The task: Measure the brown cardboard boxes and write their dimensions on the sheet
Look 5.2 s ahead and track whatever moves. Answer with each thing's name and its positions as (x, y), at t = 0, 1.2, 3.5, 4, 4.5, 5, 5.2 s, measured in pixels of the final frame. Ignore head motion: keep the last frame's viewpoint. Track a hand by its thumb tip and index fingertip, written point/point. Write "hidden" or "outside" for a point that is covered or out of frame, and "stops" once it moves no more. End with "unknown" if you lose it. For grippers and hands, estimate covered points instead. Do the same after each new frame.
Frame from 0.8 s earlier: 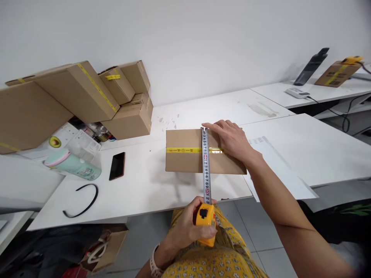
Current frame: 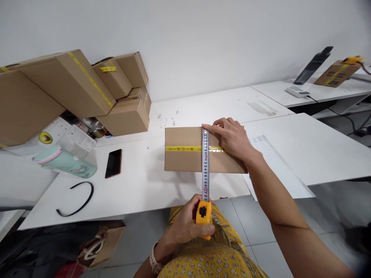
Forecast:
brown cardboard box with yellow tape: (204, 150) (199, 161) (199, 159) (208, 152) stops
yellow tape measure: (203, 217) (190, 229) (141, 186) stops
white sheet of paper with notes: (278, 168) (278, 168) (259, 172) (224, 181) (223, 184) (216, 172) (216, 171)
black and clear pen: hidden hidden (306, 153) (251, 162) (244, 132) (245, 119) (245, 122)
left hand: (216, 232)/(213, 205) (196, 252)/(196, 218) (180, 171)/(178, 156) (227, 192)/(222, 159) (230, 191)/(226, 160) (246, 179)/(228, 156) (246, 178)/(231, 152)
right hand: (221, 130)/(203, 126) (247, 173)/(239, 154) (273, 151)/(286, 152) (241, 160)/(249, 162) (232, 125)/(224, 126) (220, 130)/(225, 134) (221, 131)/(226, 133)

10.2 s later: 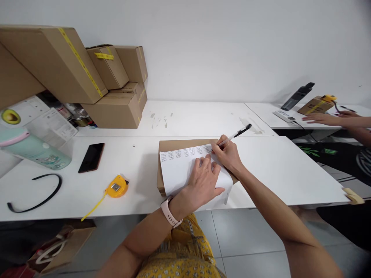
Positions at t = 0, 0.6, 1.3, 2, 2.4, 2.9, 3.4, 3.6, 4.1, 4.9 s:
brown cardboard box with yellow tape: (194, 161) (194, 161) (194, 161) (194, 161) (194, 161) (194, 166) (190, 172) stops
yellow tape measure: (118, 187) (118, 187) (118, 187) (118, 187) (118, 187) (118, 187) (118, 187) (117, 188) (126, 191) (148, 170)
white sheet of paper with notes: (197, 179) (197, 180) (197, 180) (206, 195) (270, 176) (252, 194) (249, 205) stops
black and clear pen: (232, 137) (233, 137) (239, 136) (262, 221) (319, 210) (241, 183) (226, 199) stops
left hand: (223, 188)/(214, 165) (224, 187)/(213, 164) (224, 187)/(214, 165) (229, 187)/(217, 163) (162, 173)/(153, 156) (165, 176)/(161, 161) (149, 180)/(142, 165) (128, 189)/(118, 177) (118, 189)/(132, 180) (148, 169)/(154, 161)
right hand: (213, 146)/(219, 148) (214, 146)/(219, 148) (215, 142)/(221, 146) (239, 192)/(247, 197) (299, 179)/(315, 191) (245, 177)/(241, 174) (252, 177)/(251, 171) (255, 186)/(254, 180) (225, 193)/(225, 188) (230, 153)/(231, 168)

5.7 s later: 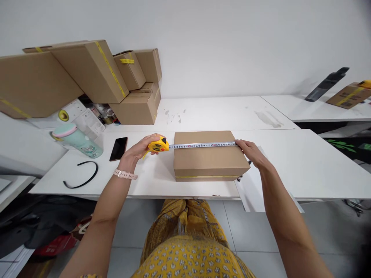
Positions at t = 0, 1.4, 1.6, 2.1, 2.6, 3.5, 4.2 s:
yellow tape measure: (158, 146) (203, 209) (218, 197) (225, 203) (225, 203) (160, 168) (203, 212)
left hand: (162, 138)/(167, 140) (211, 215)/(215, 194) (234, 201)/(225, 189) (242, 202)/(228, 192) (240, 202)/(227, 192) (165, 172)/(162, 157) (213, 234)/(211, 199)
right hand: (236, 140)/(239, 150) (221, 120)/(219, 127) (204, 126)/(206, 132) (201, 132)/(204, 134) (202, 130)/(206, 135) (236, 141)/(235, 140) (224, 133)/(220, 134)

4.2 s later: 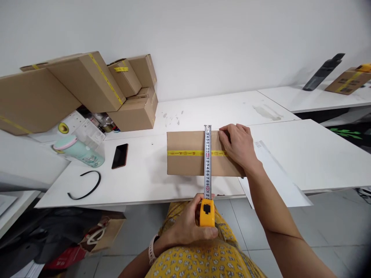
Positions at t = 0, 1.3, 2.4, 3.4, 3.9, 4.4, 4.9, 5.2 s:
brown cardboard box with yellow tape: (205, 154) (203, 160) (197, 152) (198, 152) (200, 152) (199, 157) (212, 150) (212, 150)
yellow tape measure: (207, 214) (189, 211) (177, 195) (146, 177) stops
white sheet of paper with notes: (277, 175) (277, 175) (277, 175) (265, 173) (259, 172) (243, 163) (235, 173) (228, 167)
black and clear pen: (243, 176) (243, 176) (243, 176) (277, 163) (294, 162) (282, 151) (272, 149) (223, 127)
left hand: (219, 236)/(215, 200) (201, 234)/(196, 193) (181, 205)/(166, 174) (168, 163)/(159, 149) (177, 163)/(169, 151) (188, 166)/(184, 151) (211, 176)/(209, 155) (214, 179)/(208, 155)
right hand: (222, 132)/(218, 133) (208, 150)/(208, 137) (253, 167)/(252, 166) (273, 162)/(273, 161) (287, 166)/(285, 163) (268, 155)/(274, 158) (275, 154)/(278, 156) (253, 121)/(232, 121)

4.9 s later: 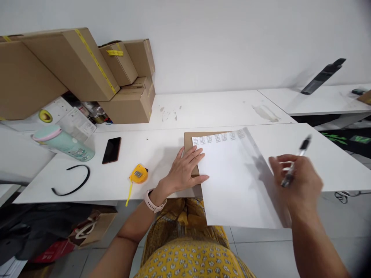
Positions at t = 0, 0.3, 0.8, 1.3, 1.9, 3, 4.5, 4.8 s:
white sheet of paper with notes: (238, 179) (231, 172) (232, 168) (234, 176) (232, 170) (233, 171) (230, 177) (229, 173)
black and clear pen: (296, 161) (254, 136) (218, 129) (218, 129) (217, 134) (218, 139) (217, 130) (210, 123)
left hand: (209, 177)/(207, 156) (211, 180)/(207, 155) (213, 183)/(207, 156) (202, 181)/(203, 160) (200, 182)/(200, 157) stops
right hand: (277, 159)/(280, 160) (264, 123)/(237, 121) (196, 134)/(199, 138) (202, 127)/(197, 131) (202, 131)/(197, 133) (201, 134)/(197, 137) (197, 136)/(201, 140) (195, 141)/(200, 144)

